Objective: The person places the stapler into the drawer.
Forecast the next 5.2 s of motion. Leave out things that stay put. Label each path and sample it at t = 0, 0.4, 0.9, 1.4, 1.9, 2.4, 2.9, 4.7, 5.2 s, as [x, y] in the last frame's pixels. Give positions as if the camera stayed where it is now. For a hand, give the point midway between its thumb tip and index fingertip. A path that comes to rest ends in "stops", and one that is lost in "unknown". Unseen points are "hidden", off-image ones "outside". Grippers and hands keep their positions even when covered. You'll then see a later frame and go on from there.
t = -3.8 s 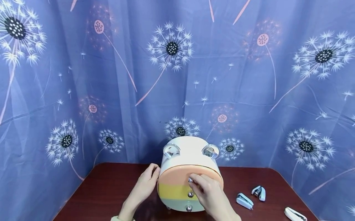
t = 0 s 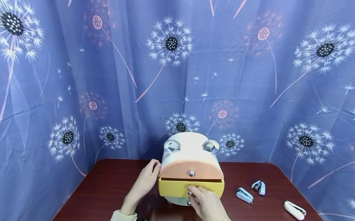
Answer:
yellow drawer with silver knob: [191, 188] [192, 193] [192, 197] [193, 201] stops
right hand: [191, 194] [192, 201] [191, 209] [192, 217] [192, 218] [203, 215] [236, 192] [290, 204] [292, 209]

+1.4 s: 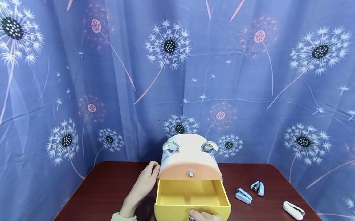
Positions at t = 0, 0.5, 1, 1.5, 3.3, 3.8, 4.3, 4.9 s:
white mini stapler: [293, 211] [293, 211] [293, 211] [293, 211] [292, 207] [293, 210] [290, 200] [285, 188]
right hand: [191, 218] [191, 219] [202, 216] [234, 192] [288, 204] [291, 209] unknown

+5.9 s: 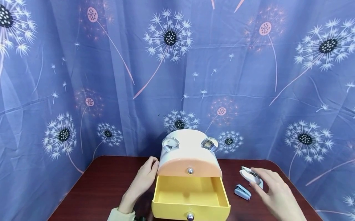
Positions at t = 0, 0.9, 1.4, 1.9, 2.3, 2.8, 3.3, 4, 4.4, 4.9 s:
white mini stapler: [251, 176] [219, 186] [200, 188] [190, 192] [182, 194] [176, 195] stops
right hand: [252, 178] [221, 186] [201, 189] [190, 192] [183, 195] [176, 196] [173, 196] [190, 191] [222, 180] [237, 175]

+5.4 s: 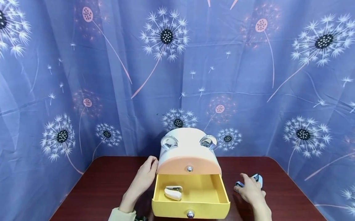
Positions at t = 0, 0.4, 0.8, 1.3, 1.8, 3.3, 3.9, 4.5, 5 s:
light blue mini stapler: [240, 185] [240, 187] [239, 187] [240, 185] [240, 178] [205, 172] [192, 187] [192, 191] [193, 191]
right hand: [239, 181] [240, 186] [240, 188] [241, 185] [240, 177] [205, 174] [190, 189] [192, 195] [192, 194]

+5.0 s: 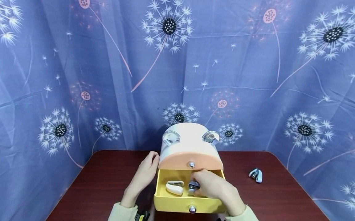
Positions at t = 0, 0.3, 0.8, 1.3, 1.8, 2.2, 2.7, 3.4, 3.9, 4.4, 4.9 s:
light blue mini stapler: [256, 175] [256, 175] [256, 175] [256, 175] [256, 175] [256, 175] [255, 174] [255, 174] [257, 175] [260, 162] [256, 158]
right hand: [194, 190] [193, 190] [197, 182] [224, 170] [246, 162] [254, 164] [254, 171] [253, 174] [254, 175] [255, 159] [250, 156]

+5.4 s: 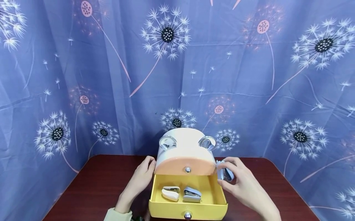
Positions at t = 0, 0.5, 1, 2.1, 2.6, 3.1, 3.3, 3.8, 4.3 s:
light blue mini stapler: [225, 172] [210, 184] [205, 191] [202, 193] [202, 192] [205, 193] stops
right hand: [220, 176] [205, 189] [201, 195] [200, 199] [199, 198] [199, 195] [198, 200] [188, 220] [188, 217]

